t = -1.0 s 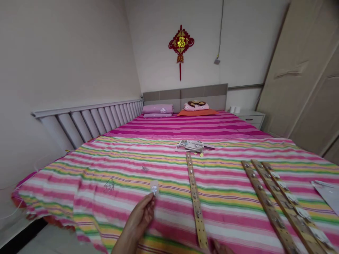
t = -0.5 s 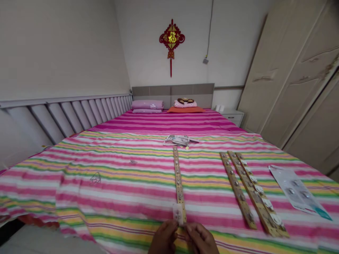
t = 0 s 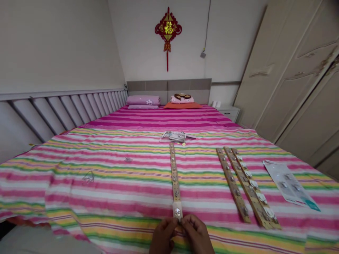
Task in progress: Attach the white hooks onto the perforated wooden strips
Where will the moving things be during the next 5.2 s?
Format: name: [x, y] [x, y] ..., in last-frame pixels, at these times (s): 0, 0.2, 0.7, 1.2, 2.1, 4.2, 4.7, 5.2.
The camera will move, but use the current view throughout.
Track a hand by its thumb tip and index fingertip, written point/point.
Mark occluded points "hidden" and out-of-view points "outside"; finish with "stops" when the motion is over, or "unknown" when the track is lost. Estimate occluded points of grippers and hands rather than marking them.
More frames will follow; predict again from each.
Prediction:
clear adhesive hook: [178, 211] [179, 216] [179, 216] [179, 217] [179, 215] [231, 219] [232, 217] hidden
perforated wooden strip: [175, 180] [175, 180] [175, 180] [175, 180] [175, 180] [228, 185] stops

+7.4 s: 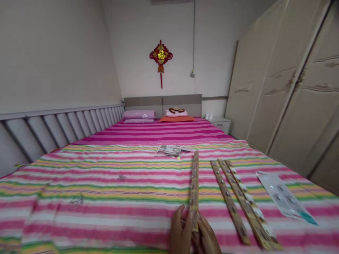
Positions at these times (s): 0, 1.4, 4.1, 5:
perforated wooden strip: [194, 189] [123, 166] [144, 177] [134, 191]
perforated wooden strip: [228, 200] [228, 200] [228, 200] [202, 188]
left hand: [189, 212]/[184, 206] [119, 163]/[124, 167] [146, 189]/[140, 186] [178, 204]/[179, 204]
right hand: [195, 215]/[190, 212] [128, 183]/[127, 187] [238, 237]/[233, 244] [200, 211]/[200, 208]

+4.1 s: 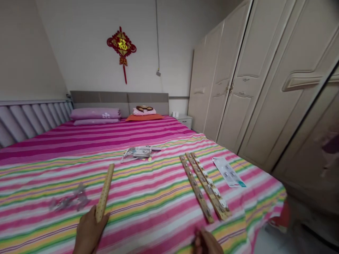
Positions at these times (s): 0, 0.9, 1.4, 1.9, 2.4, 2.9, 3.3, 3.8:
perforated wooden strip: [104, 196] [85, 226] stops
perforated wooden strip: [195, 187] [173, 188] [164, 190] [159, 188] [107, 184] [78, 195] [78, 196] [72, 208]
left hand: [109, 210]/[100, 209] [150, 216]/[152, 214] [149, 218]/[148, 216] [149, 210]/[148, 207] [97, 211]/[103, 217] [60, 199]/[71, 203] [58, 195]/[64, 201] [53, 185]/[63, 188]
right hand: [206, 223]/[202, 231] [173, 214]/[173, 210] [157, 210]/[155, 211] [153, 210]/[149, 210] [103, 206]/[103, 212] [81, 209]/[84, 217] [82, 209]/[86, 217] [81, 223]/[80, 227]

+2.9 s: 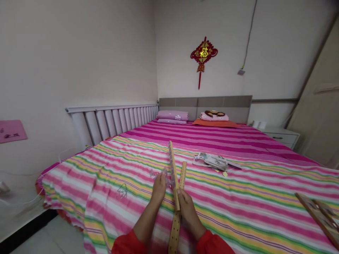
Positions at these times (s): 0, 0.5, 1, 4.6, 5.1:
perforated wooden strip: [174, 176] [174, 176] [171, 184] [179, 220] [179, 220]
perforated wooden strip: [320, 221] [320, 221] [320, 221] [187, 178] [177, 172]
left hand: [163, 172]/[166, 178] [160, 168]/[162, 174] [157, 159]/[161, 164] [186, 181]/[187, 184] [174, 173]/[178, 178]
right hand: [177, 189]/[176, 196] [178, 189]/[176, 197] [178, 201]/[173, 202] [192, 196]/[188, 202] [183, 190]/[182, 198]

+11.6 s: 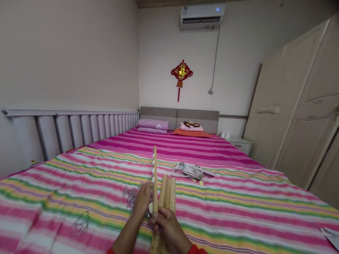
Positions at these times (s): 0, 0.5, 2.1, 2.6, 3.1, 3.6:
perforated wooden strip: [172, 206] [172, 206] [172, 206] [172, 206] [176, 241] [173, 238]
perforated wooden strip: [167, 202] [167, 202] [167, 202] [167, 202] [167, 233] [166, 236]
perforated wooden strip: [160, 206] [160, 206] [160, 206] [160, 206] [163, 233] [158, 239]
perforated wooden strip: [155, 181] [152, 186] [164, 214] [175, 223] [186, 232] [197, 242]
left hand: [148, 179]/[152, 186] [145, 178]/[148, 187] [145, 169]/[149, 174] [148, 171]/[148, 173] outside/[169, 253] outside
right hand: [153, 212]/[152, 214] [153, 221]/[151, 223] outside unknown

